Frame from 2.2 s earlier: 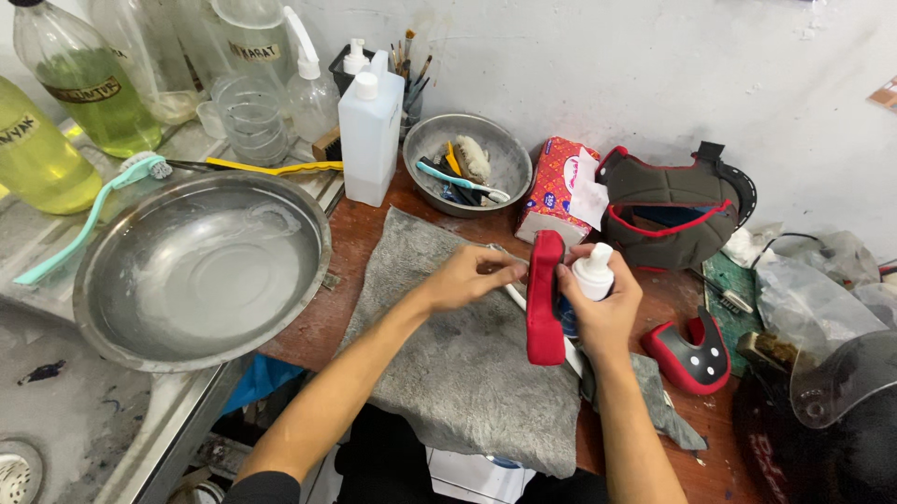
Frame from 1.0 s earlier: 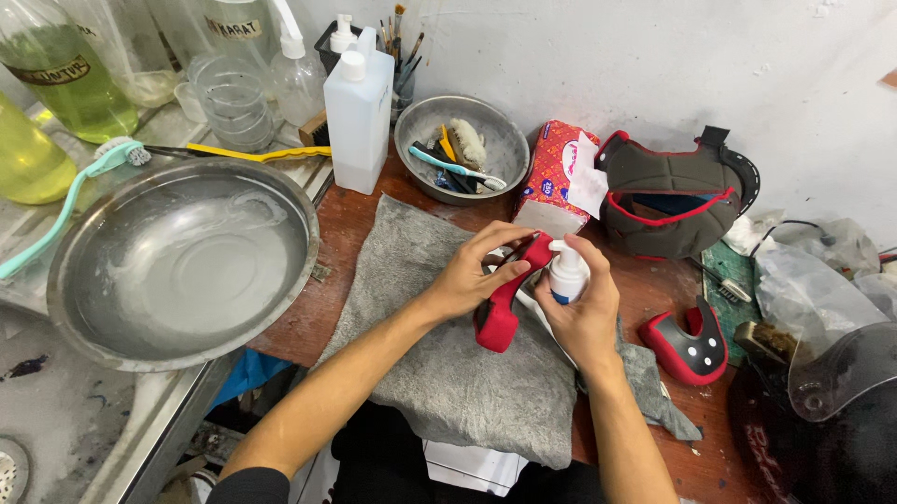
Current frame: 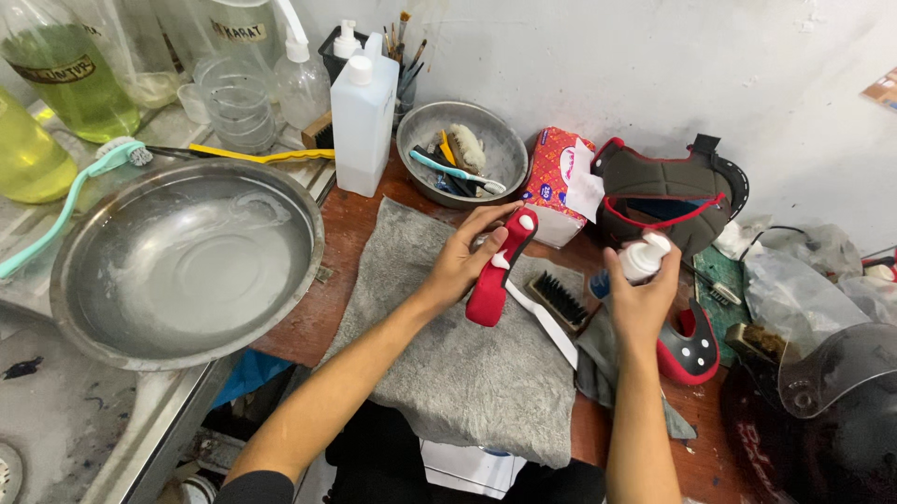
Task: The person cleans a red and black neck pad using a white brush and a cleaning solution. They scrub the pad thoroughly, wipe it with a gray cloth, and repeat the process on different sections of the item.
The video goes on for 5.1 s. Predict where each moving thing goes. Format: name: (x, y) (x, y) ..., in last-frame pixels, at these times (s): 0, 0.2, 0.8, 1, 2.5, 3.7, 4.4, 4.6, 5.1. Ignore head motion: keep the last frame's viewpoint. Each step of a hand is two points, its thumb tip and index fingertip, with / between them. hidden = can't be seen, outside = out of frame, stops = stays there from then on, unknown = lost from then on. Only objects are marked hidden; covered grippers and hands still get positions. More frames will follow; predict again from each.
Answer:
red and black helmet pad: (500, 267) (493, 261) (483, 263) (472, 280) (521, 319) (487, 304) stops
long-handled white brush: (535, 309) (535, 309) (535, 309) (518, 292) (731, 344) (606, 282) (641, 293) (637, 279) (619, 291)
left hand: (505, 234)/(518, 208) (499, 226)/(512, 203) (494, 233)/(497, 200) (481, 252)/(488, 218) (527, 327)/(546, 292) (507, 289)/(525, 264) (506, 293)/(523, 267) (505, 292)/(524, 267) (500, 281)/(523, 262)
right hand: (602, 255)/(642, 235) (604, 264)/(635, 252) (491, 294)/(495, 262) (509, 280)/(511, 254) (826, 381)/(763, 335) (548, 319)/(555, 291) (546, 315)/(560, 292) (544, 304)/(554, 285) (520, 320)/(520, 300)

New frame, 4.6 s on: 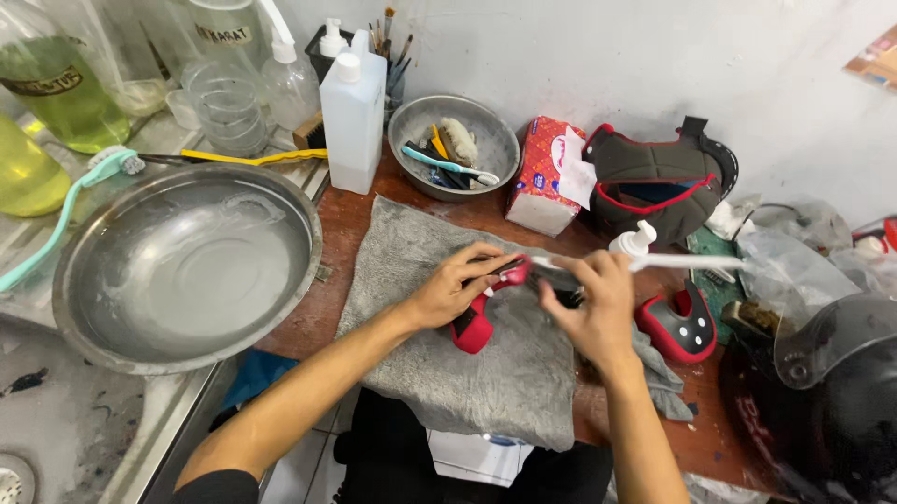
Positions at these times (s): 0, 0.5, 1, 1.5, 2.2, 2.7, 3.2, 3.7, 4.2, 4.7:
red and black helmet pad: (484, 301) (484, 300) (489, 295) (483, 296) (473, 289) (481, 287) (477, 293) (448, 244) (466, 260) (456, 286)
long-handled white brush: (628, 262) (613, 275) (626, 294) (611, 283) (571, 283) (597, 284) (587, 284) (535, 282) (537, 297) (537, 297)
small dark gray cloth: (653, 375) (653, 375) (653, 375) (653, 375) (653, 375) (653, 375) (653, 375) (653, 375) (667, 346) (489, 228)
left hand: (502, 285)/(520, 260) (497, 274)/(519, 255) (497, 268)/(519, 261) (494, 265)/(515, 260) (489, 254)/(508, 258) (493, 251)/(515, 247) (496, 255)/(515, 247) (436, 216)/(444, 184) (468, 234)/(483, 205) (464, 250)/(480, 232)
right hand: (541, 294)/(550, 275) (518, 312)/(517, 292) (527, 313)/(521, 292) (514, 303)/(508, 280) (488, 313)/(484, 292) (499, 312)/(490, 287) (489, 315)/(484, 290) (473, 291)/(486, 254) (698, 366)/(709, 352) (460, 239)/(466, 204)

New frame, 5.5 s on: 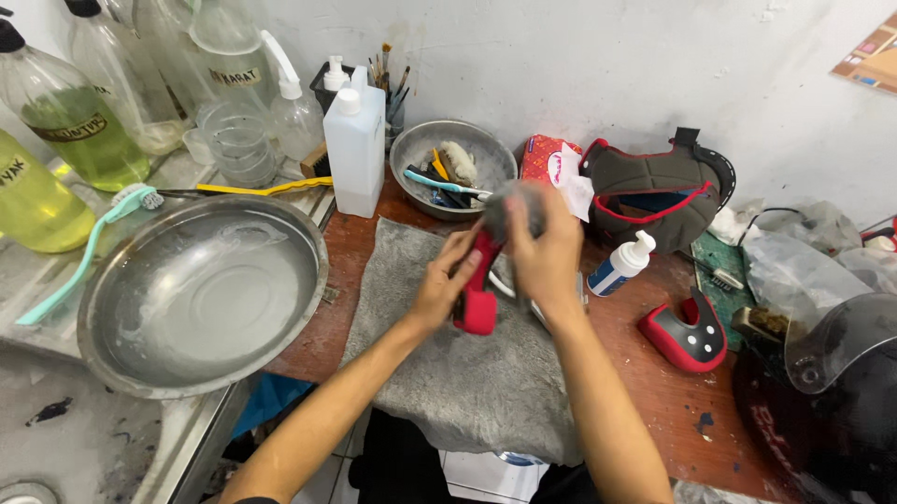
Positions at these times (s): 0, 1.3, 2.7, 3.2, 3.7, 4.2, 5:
red and black helmet pad: (479, 280) (470, 282) (456, 308) (460, 296) (467, 306) (460, 286) (469, 251)
small dark gray cloth: (516, 217) (530, 283) (468, 280) (507, 306) (492, 319) (625, 368) (625, 368)
left hand: (481, 264)/(487, 233) (473, 253)/(483, 221) (449, 251)/(465, 211) (460, 254)/(478, 227) (471, 270)/(485, 236) (443, 255)/(457, 219) (431, 227)/(467, 212)
right hand: (506, 207)/(515, 191) (539, 277)/(530, 258) (464, 300)/(457, 280) (525, 282)/(518, 271) (512, 304)/(505, 312) (609, 319)/(628, 297) (569, 265)/(637, 232)

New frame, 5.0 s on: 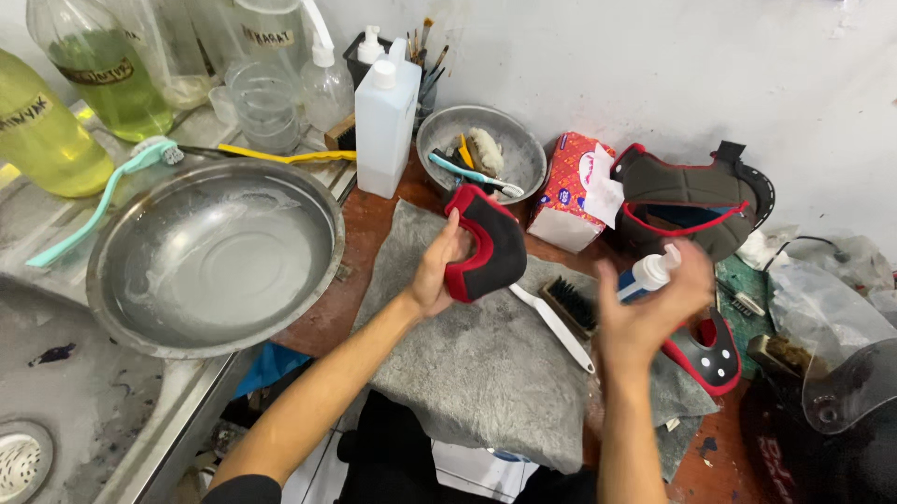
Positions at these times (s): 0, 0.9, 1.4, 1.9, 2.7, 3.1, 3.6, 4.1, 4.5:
red and black helmet pad: (489, 246) (488, 260) (490, 255) (486, 252) (441, 224) (433, 222) (446, 224) (451, 236) (478, 254)
white and blue foam pump bottle: (642, 277) (527, 264) (537, 291) (605, 290) (666, 290) stops
long-handled white brush: (542, 309) (542, 309) (542, 309) (542, 309) (500, 273) (494, 251) (239, 251) (58, 302) (570, 280)
left hand: (454, 218)/(492, 206) (476, 232)/(515, 234) (462, 224)/(508, 236) (454, 223)/(500, 224) (406, 211)/(430, 188) (420, 219)/(422, 192) (425, 214)/(425, 196) (421, 219)/(437, 196) (441, 227)/(483, 218)
right hand: (592, 272)/(670, 247) (511, 285)/(506, 232) (519, 312)/(528, 262) (589, 283)/(639, 246) (508, 299)/(505, 259) (467, 247)/(459, 197) (180, 264)/(177, 252) outside (541, 271)/(567, 247)

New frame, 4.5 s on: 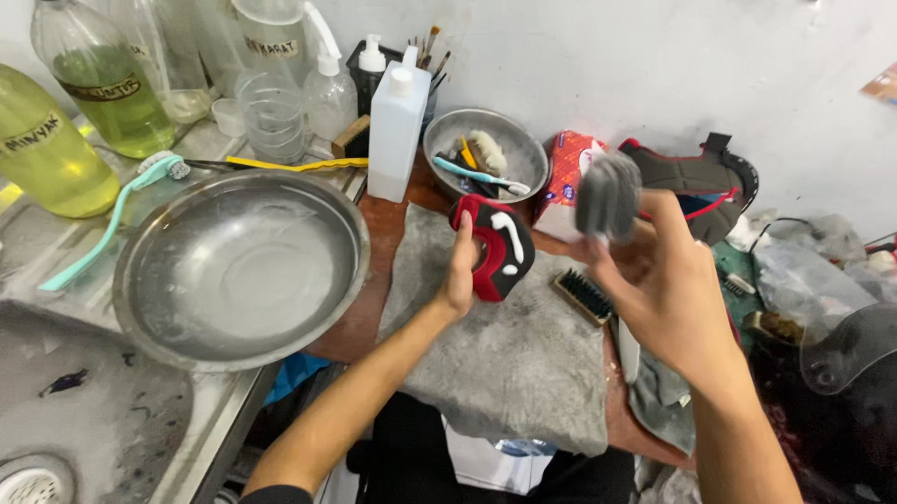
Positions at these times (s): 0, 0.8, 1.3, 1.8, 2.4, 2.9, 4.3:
red and black helmet pad: (498, 248) (497, 246) (493, 245) (500, 253) (498, 250) (504, 253) (521, 267)
long-handled white brush: (619, 259) (575, 258) (591, 255) (609, 236) (592, 252) (600, 251) (646, 238)
left hand: (463, 223)/(499, 213) (480, 216)/(496, 196) (470, 222)/(485, 200) (482, 222)/(500, 199) (476, 222)/(500, 202) (498, 224)/(522, 208) (519, 229)/(551, 228)
right hand: (585, 254)/(609, 230) (517, 315)/(510, 292) (528, 305)/(525, 285) (533, 298)/(534, 279) (525, 315)/(521, 294) (537, 308)/(534, 287) (559, 285)/(564, 267)

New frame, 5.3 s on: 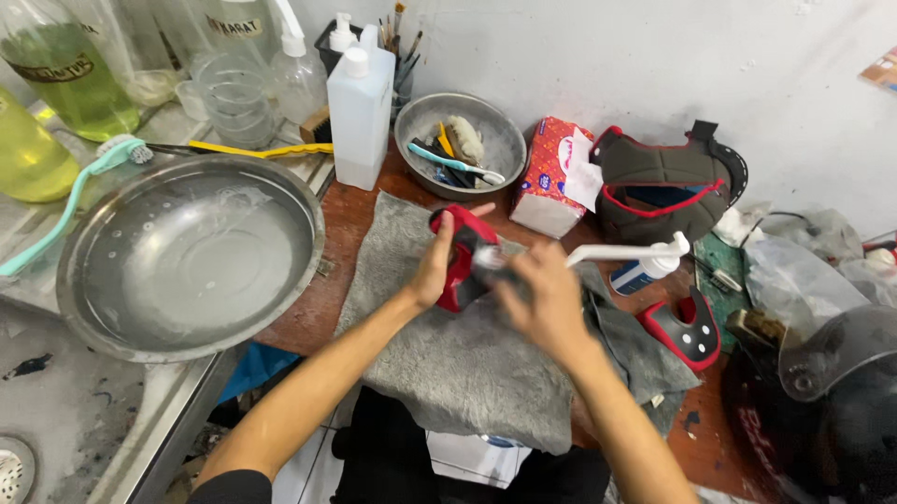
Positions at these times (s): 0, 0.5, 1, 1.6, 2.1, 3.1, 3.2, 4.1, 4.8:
red and black helmet pad: (465, 258) (472, 262) (468, 259) (467, 246) (459, 244) (447, 240) (451, 236) (496, 234) (492, 240)
long-handled white brush: (576, 255) (621, 241) (583, 221) (562, 249) (604, 254) (315, 195) (285, 198) (202, 242) (202, 242)
small dark gray cloth: (638, 358) (638, 358) (638, 358) (638, 358) (638, 358) (638, 358) (638, 358) (476, 342) (533, 274)
left hand: (448, 221)/(497, 213) (451, 223)/(500, 215) (465, 221)/(495, 219) (449, 213)/(483, 197) (424, 200)/(466, 190) (431, 181)/(468, 197) (428, 189)/(471, 195) (473, 212)/(507, 195) (483, 215)/(504, 197)
right hand: (495, 289)/(495, 268) (530, 274)/(526, 246) (503, 263)/(496, 240) (498, 298)/(488, 276) (518, 291)/(515, 264) (252, 285)/(249, 241) (206, 307)/(227, 255) (509, 299)/(511, 285) (548, 255)/(563, 247)

